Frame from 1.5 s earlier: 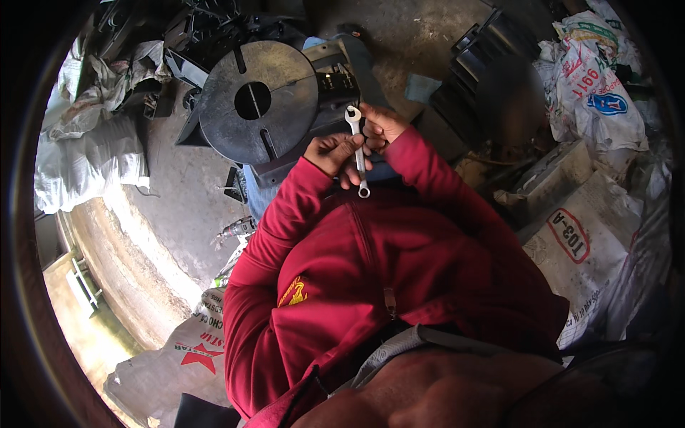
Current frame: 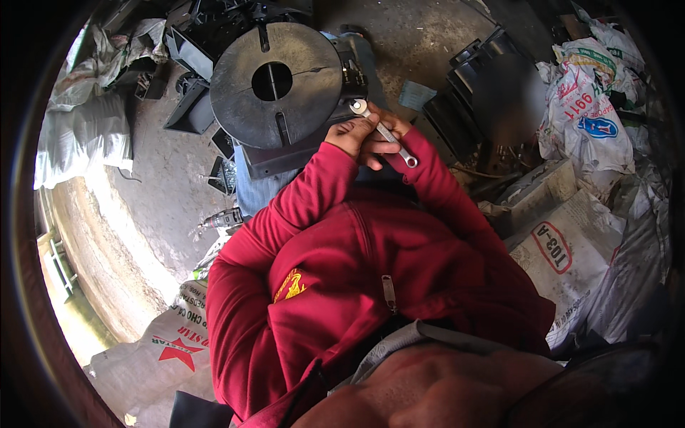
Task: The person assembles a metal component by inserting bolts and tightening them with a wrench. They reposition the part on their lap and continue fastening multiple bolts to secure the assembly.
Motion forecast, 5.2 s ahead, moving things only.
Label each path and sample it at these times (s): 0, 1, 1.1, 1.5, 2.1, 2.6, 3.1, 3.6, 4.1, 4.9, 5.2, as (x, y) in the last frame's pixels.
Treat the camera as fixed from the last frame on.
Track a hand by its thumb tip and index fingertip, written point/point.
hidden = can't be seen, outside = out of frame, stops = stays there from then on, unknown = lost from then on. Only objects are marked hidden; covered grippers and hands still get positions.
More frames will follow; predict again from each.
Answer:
silver combination wrench: (384, 133) (385, 134) (383, 134) (342, 145) (379, 146) (380, 138) (301, 157) (336, 180) (265, 145) (295, 136) (290, 140)
left hand: (373, 117)/(387, 129) (371, 117)/(384, 128) (370, 117)/(383, 129) (354, 122)/(359, 138) (374, 125)/(386, 135) (369, 117)/(380, 130) (307, 152)/(317, 152) (333, 183)/(335, 164) (280, 149)/(272, 141) (289, 134)/(294, 114) (288, 133)/(287, 115)
right hand: (375, 103)/(368, 121) (373, 103)/(363, 121) (374, 102)/(362, 122) (372, 102)/(366, 113) (375, 99)/(392, 127) (372, 104)/(370, 119) (380, 103)/(344, 135) (349, 135)/(317, 164) (325, 145)/(315, 149) (309, 127)/(308, 111) (305, 123)/(307, 112)

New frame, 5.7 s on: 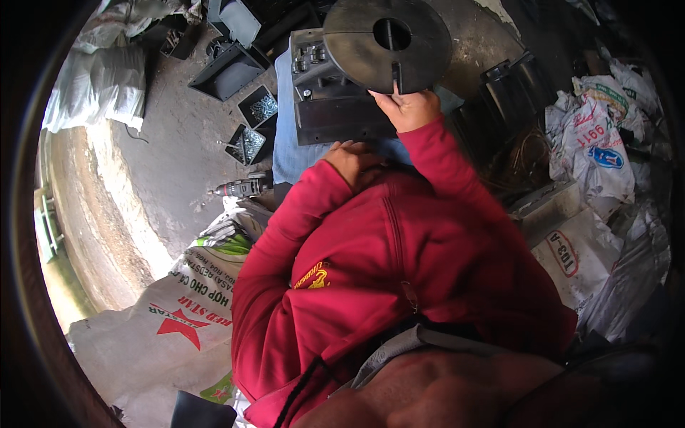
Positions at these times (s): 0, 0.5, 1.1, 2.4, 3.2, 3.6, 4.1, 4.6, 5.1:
silver combination wrench: (355, 139) (357, 166) stops
black metal assembly with slotted disc: (364, 71) (377, 66) (378, 63) (352, 66) (349, 63) (352, 65) (350, 65) (356, 64) (348, 70)
black socket wrench: hidden hidden hidden (323, 112) (334, 108) (331, 102) (345, 97) (332, 103) (332, 101)
left hand: (378, 169)/(380, 157) (354, 110)/(359, 93) (346, 112)/(350, 93) (310, 142)/(311, 116) (321, 129)/(329, 100) (320, 126)/(324, 96) (325, 123)/(328, 95) (318, 124)/(314, 94) (315, 123)/(331, 93)
right hand: (372, 94)/(383, 87) (381, 91)/(386, 82) (384, 90)/(382, 78) (360, 90)/(365, 84) (358, 87)/(362, 83) (359, 88)/(363, 84) (358, 89)/(366, 83) (417, 105)/(422, 34) (411, 105)/(414, 46)

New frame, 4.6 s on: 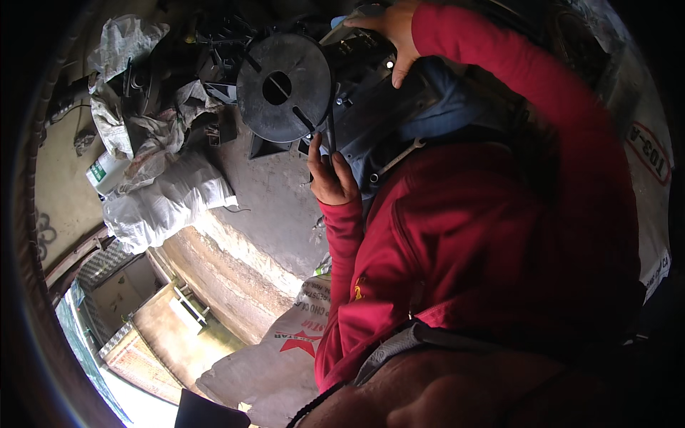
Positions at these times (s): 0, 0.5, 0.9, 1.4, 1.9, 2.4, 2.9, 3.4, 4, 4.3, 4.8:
black socket wrench: (331, 134) (331, 131) (341, 127) (334, 126) (325, 137) (335, 120) (314, 148) (334, 116) (330, 124) (324, 138) (337, 114)
left hand: (332, 156)/(312, 138) (333, 154)/(322, 128) (339, 156)/(324, 134) (331, 152)/(318, 129) (330, 153)/(314, 130) (336, 145)/(324, 123) (330, 154)/(315, 131) (335, 148)/(323, 124) (332, 147)/(319, 125) (330, 155)/(315, 133) (339, 142)/(327, 117)
right hand: (399, 82)/(349, 19) (398, 83)/(359, 31) (398, 83)/(356, 32) (396, 84)/(356, 35) (400, 83)/(361, 33) (398, 81)/(357, 30) (399, 82)/(358, 30) (390, 80)/(347, 30) (400, 85)/(358, 31) stops

